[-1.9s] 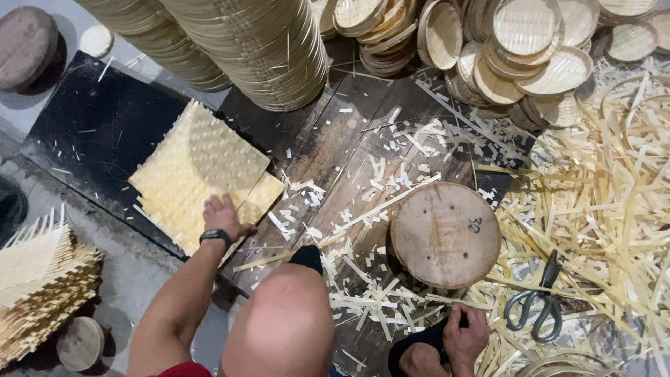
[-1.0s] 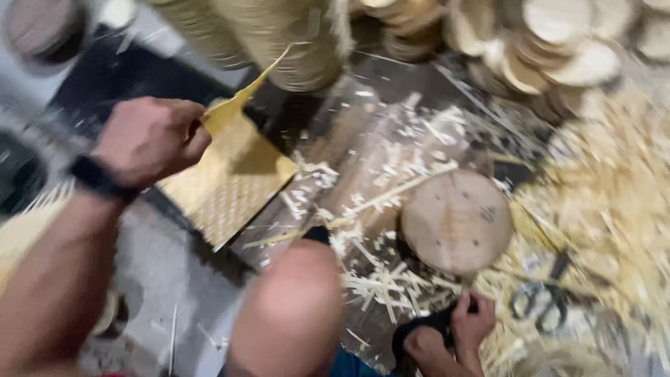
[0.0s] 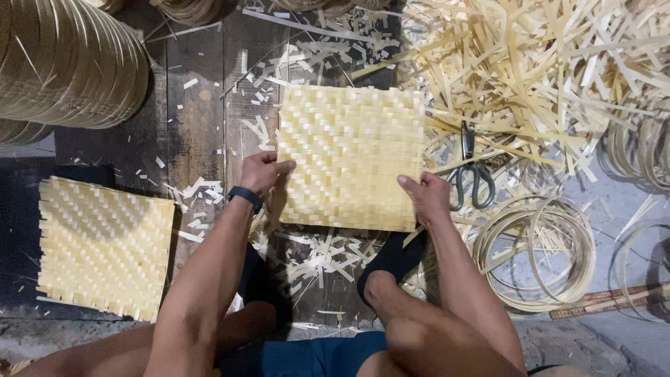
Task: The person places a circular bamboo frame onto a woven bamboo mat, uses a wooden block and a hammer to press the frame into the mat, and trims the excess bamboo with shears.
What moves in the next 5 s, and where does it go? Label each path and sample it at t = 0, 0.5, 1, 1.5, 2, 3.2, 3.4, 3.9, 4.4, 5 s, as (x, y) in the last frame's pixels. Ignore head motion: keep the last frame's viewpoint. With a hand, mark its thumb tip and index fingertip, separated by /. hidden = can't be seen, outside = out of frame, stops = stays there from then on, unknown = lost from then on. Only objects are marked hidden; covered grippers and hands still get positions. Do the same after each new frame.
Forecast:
woven bamboo mat: (351, 157) (328, 153) (311, 153) (322, 162) stops
circular bamboo hoop: hidden hidden (549, 255) (516, 170) (374, 240) (345, 174) (348, 174) (327, 161) stops
left hand: (289, 164)/(283, 160) (314, 213)/(314, 217) (312, 216)/(315, 216) (395, 175)/(394, 168) (307, 147)/(321, 175) (250, 139)/(263, 160) (253, 141)/(260, 162) (266, 153)/(263, 147) (268, 158)/(264, 151) (271, 156)/(267, 149)
right hand: (397, 177)/(407, 185) (378, 177)/(380, 176) (508, 218)/(533, 217) (659, 227)/(619, 230) (471, 150)/(449, 176) (458, 154)/(437, 179) (458, 148)/(443, 179) (384, 165)/(389, 155) (384, 164)/(389, 160) (386, 163)/(391, 161)

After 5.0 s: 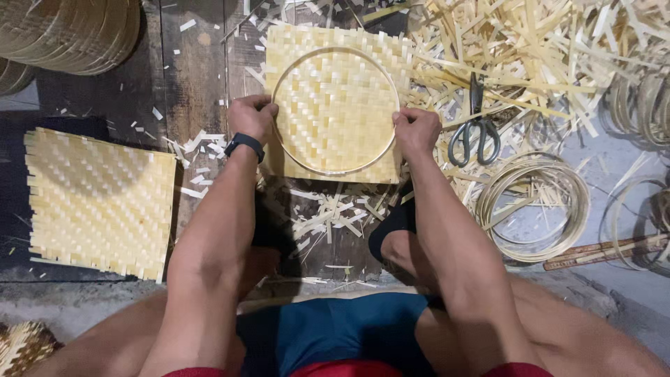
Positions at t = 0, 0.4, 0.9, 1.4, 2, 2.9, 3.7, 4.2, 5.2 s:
woven bamboo mat: (337, 106) (337, 106) (337, 106) (337, 84) (339, 84) (340, 90) (331, 95) (332, 97) (322, 105)
left hand: (274, 106)/(269, 99) (277, 112)/(270, 105) (278, 114)/(273, 110) (334, 47)/(331, 32) (332, 46)/(330, 36) (332, 42)/(329, 39) (331, 42)/(326, 50) (331, 36)/(320, 49) (283, 60)/(285, 81)
right hand: (397, 114)/(401, 112) (396, 116)/(400, 114) (397, 120)/(403, 117) (312, 170)/(315, 118) (314, 172)/(311, 127) (310, 176)/(315, 129) (350, 51)/(351, 44) (365, 53)/(377, 61) (294, 49)/(313, 53)

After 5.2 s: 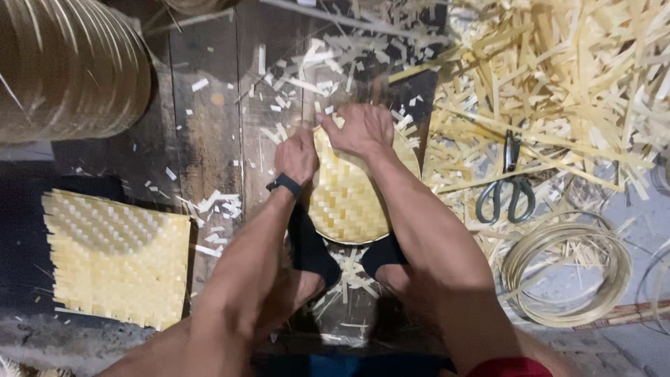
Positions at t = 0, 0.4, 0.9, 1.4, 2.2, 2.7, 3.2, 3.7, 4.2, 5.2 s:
woven bamboo mat: (348, 183) (357, 173) (355, 179) (343, 172) (371, 180) (373, 181) (372, 183) (371, 178) (373, 179) (368, 181)
circular bamboo hoop: (349, 181) (357, 174) (355, 181) (343, 174) (367, 182) (369, 183) (371, 185) (370, 179) (372, 180) (367, 182)
dark metal shears: (508, 182) (508, 182) (508, 182) (508, 182) (508, 182) (508, 182) (508, 182) (486, 194) (546, 210) (427, 187)
left hand: (306, 124)/(307, 138) (299, 122)/(301, 143) (289, 137)/(291, 145) (274, 159)/(270, 154) (309, 169)/(297, 158) (341, 197)/(317, 165) (347, 195)/(330, 158) (388, 206)/(387, 166) (390, 208)/(390, 165) (379, 212)/(393, 171)
right hand: (318, 118)/(338, 116) (422, 121)/(427, 111) (654, 323)/(647, 311) (437, 229)/(437, 219) (426, 190)/(424, 188) (385, 183)/(384, 148) (409, 187)/(414, 163) (473, 219)/(483, 210) (515, 223)/(507, 225) (431, 205)/(449, 201)

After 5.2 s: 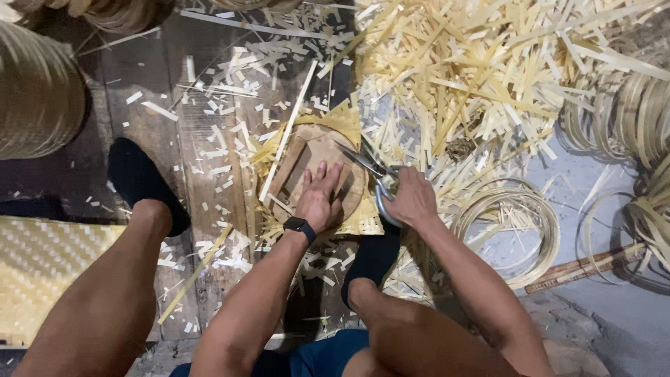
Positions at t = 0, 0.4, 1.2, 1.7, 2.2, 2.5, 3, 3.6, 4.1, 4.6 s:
woven bamboo mat: (318, 174) (317, 176) (316, 183) (319, 188) (306, 185) (306, 181) (302, 184) (306, 179) stops
circular bamboo hoop: (317, 175) (316, 177) (316, 183) (320, 188) (310, 184) (310, 182) (307, 186) (310, 180) stops
round wooden mold block with two handles: (317, 175) (316, 177) (316, 183) (320, 189) (309, 185) (309, 183) (306, 187) (309, 181) stops
dark metal shears: (377, 174) (376, 165) (385, 157) (389, 167) (390, 165) (390, 164) (387, 169) (368, 149) (367, 149) (378, 155)
left hand: (334, 202)/(338, 161) (333, 205)/(338, 163) (327, 205)/(346, 186) (327, 220)/(343, 203) (349, 162)/(296, 153) (350, 178)/(308, 150) (347, 199)/(322, 153) (338, 212)/(334, 163) (337, 210)/(340, 173) (327, 206)/(348, 194)
right hand: (382, 190)/(401, 184) (381, 170)/(401, 165) (404, 167)/(411, 151) (388, 160)/(402, 153) (400, 146)/(403, 147) (398, 160)/(407, 157) (393, 160)/(404, 150) (390, 150)/(397, 151) (393, 158)/(398, 150) (382, 167)/(393, 166)

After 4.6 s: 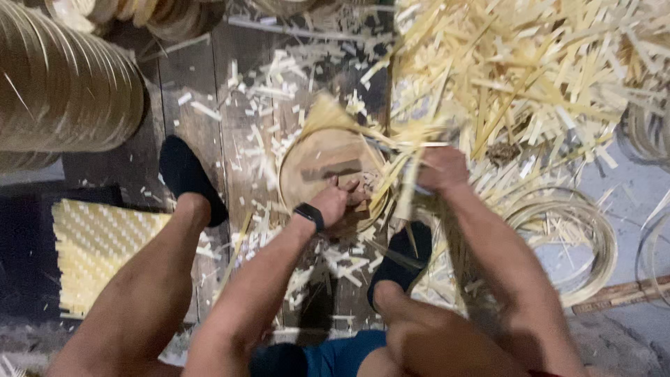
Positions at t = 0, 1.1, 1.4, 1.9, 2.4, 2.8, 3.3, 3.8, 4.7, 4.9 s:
woven bamboo mat: (333, 176) (334, 178) (334, 180) (337, 182) (337, 183) (333, 185) (334, 186) (340, 188) (339, 193) (338, 194)
circular bamboo hoop: (334, 181) (334, 178) (334, 180) (337, 182) (337, 183) (333, 185) (334, 186) (340, 188) (339, 193) (338, 194)
round wooden mold block with two handles: (334, 181) (334, 177) (334, 179) (337, 182) (335, 183) (332, 185) (334, 186) (340, 189) (339, 194) (337, 194)
dark metal shears: (403, 157) (414, 154) (414, 152) (394, 151) (392, 149) (398, 154) (410, 154) (457, 147) stops
left hand: (350, 207)/(371, 196) (368, 176)/(322, 151) (368, 177)/(321, 151) (372, 190)/(332, 154) (374, 194)/(335, 154) (363, 206)/(338, 159) (363, 215)/(350, 165) (349, 138)/(344, 130) (294, 170)/(287, 172) (292, 175)/(285, 175)
right hand: (407, 169)/(418, 168) (427, 160)/(433, 156) (421, 161)/(436, 159) (415, 160)/(422, 168) (407, 163)/(413, 152) (426, 166)/(424, 158) (418, 156)/(426, 155) (433, 177)/(443, 175) (386, 200)/(390, 201) (385, 199)/(388, 201)

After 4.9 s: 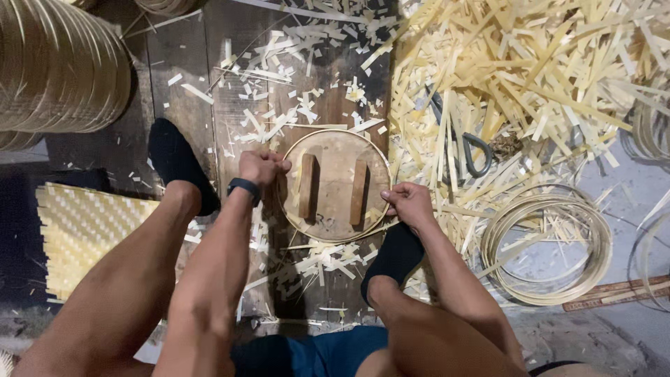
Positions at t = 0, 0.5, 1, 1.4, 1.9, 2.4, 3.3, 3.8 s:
woven bamboo mat: (335, 185) (341, 177) (342, 164) (332, 148) (375, 146) (270, 132) (338, 164) (357, 127)
circular bamboo hoop: (335, 185) (341, 177) (342, 164) (332, 150) (375, 148) (270, 132) (338, 164) (357, 127)
round wooden mold block with two handles: (335, 185) (341, 177) (342, 164) (336, 155) (379, 171) (391, 198) (377, 200) (370, 200)
left hand: (288, 164)/(281, 164) (299, 199)/(303, 201) (317, 209)/(323, 209) (293, 197)/(296, 188) (353, 170)/(349, 148) (189, 104)/(206, 116) (333, 147)/(319, 129) (316, 200)/(330, 176)
right hand: (383, 192)/(387, 195) (381, 200)/(381, 206) (381, 201)/(378, 204) (379, 191)/(379, 182) (365, 188)/(361, 174) (420, 216)/(402, 185) (407, 213)/(432, 191) (402, 212)/(411, 201)

